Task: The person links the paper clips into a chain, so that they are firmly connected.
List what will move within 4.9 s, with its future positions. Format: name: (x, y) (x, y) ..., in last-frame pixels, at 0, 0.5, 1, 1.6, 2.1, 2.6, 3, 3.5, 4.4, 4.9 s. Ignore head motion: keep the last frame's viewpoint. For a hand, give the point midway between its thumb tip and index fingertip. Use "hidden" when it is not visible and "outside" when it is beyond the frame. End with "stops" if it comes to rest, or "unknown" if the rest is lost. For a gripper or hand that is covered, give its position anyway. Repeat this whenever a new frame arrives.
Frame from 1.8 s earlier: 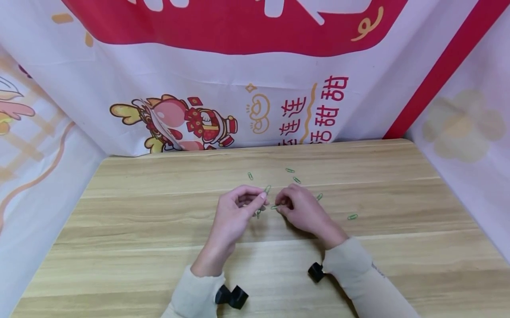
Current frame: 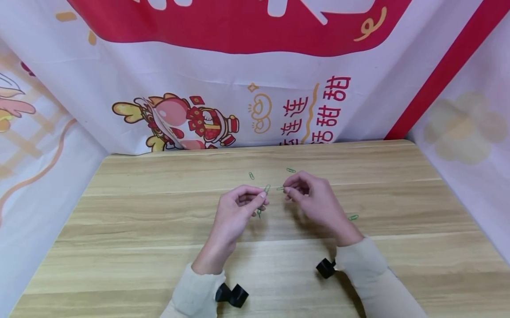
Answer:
green paper clip: (280, 188) (278, 187) (276, 189) (274, 191) (275, 195) (278, 194) (279, 191) (275, 197) (269, 193) (270, 192)
right hand: (281, 188) (279, 185) (275, 187) (272, 190) (272, 190) (276, 195) (280, 189) (275, 197) (319, 211) (314, 209)

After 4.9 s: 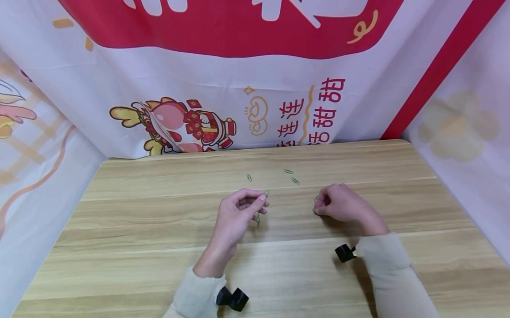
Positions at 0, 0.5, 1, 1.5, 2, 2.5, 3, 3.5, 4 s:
green paper clip: (315, 212) (312, 207) (304, 203) (292, 195) (285, 189) (274, 191) (270, 192) stops
right hand: (311, 210) (308, 202) (300, 193) (289, 191) (288, 188) (276, 189) (271, 192) stops

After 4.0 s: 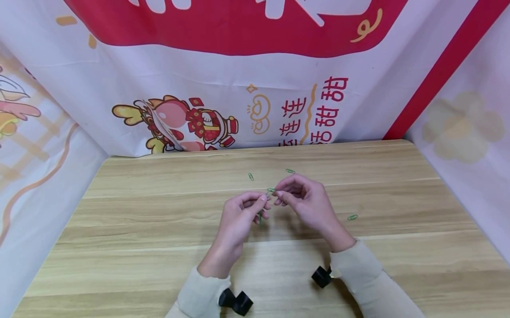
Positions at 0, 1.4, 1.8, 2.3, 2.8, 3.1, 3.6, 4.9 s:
green paper clip: (272, 191) (278, 195) (268, 188) (263, 188) (263, 189) (261, 190) (263, 190) (272, 196)
green paper clip: (319, 198) (319, 198) (319, 198) (319, 198) (318, 200) (305, 194) (290, 193) (277, 191)
right hand: (273, 191) (280, 190) (318, 191) (315, 197) (315, 199) (301, 193) (287, 190) (273, 190)

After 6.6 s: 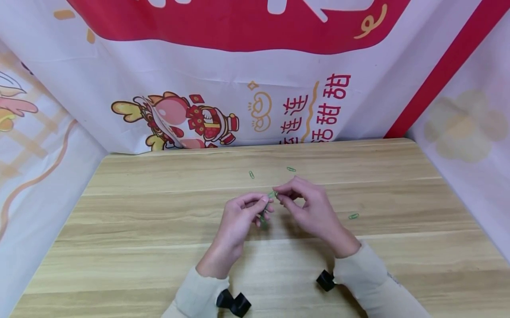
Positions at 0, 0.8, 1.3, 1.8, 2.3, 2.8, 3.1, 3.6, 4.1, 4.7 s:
green paper clip: (276, 193) (279, 193) (285, 192) (280, 199) (266, 189) (265, 188) (264, 189) (264, 189) (264, 190) (268, 192)
green paper clip: (354, 216) (354, 216) (354, 216) (354, 216) (354, 216) (354, 216) (353, 216) (342, 214) (318, 200) (289, 189)
left hand: (266, 199) (265, 198) (268, 199) (272, 202) (260, 193) (258, 193) (258, 193) (257, 193) (258, 194) (261, 195)
right hand: (273, 194) (281, 192) (286, 188) (284, 195) (337, 208) (348, 213) (346, 216) (339, 215) (315, 200) (287, 189)

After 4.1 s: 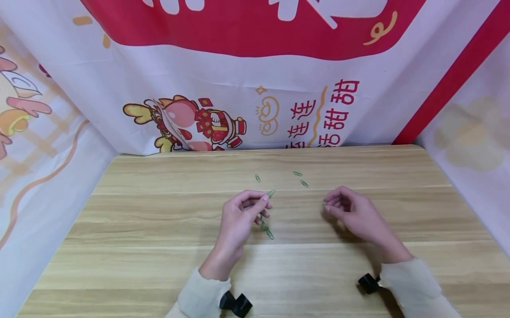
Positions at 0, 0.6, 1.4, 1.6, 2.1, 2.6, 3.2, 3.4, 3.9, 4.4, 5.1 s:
green paper clip: (325, 205) (297, 193) (282, 193) (282, 193) (281, 193) (280, 195) (288, 194) (285, 198) (276, 200) stops
right hand: (321, 204) (294, 193) (281, 193) (281, 192) (280, 192) (278, 195) (288, 188) (287, 192) (290, 186) (300, 181) (296, 187)

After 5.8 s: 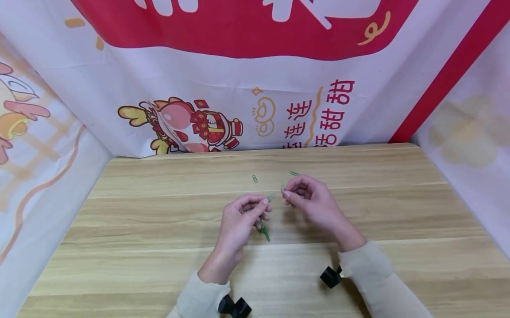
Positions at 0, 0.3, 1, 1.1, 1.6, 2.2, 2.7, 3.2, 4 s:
green paper clip chain: (262, 223) (262, 224) (262, 224) (262, 224) (261, 224) (256, 224) (261, 227) (246, 223) (246, 223)
green paper clip: (283, 192) (277, 194) (276, 196) (276, 196) (274, 199) (277, 198) (274, 205) (252, 188) (249, 187)
left hand: (264, 200) (265, 200) (264, 201) (264, 201) (262, 200) (261, 202) (269, 208) (248, 192) (245, 191)
right hand: (281, 192) (277, 195) (275, 196) (275, 196) (274, 200) (278, 197) (273, 202) (266, 183) (257, 183)

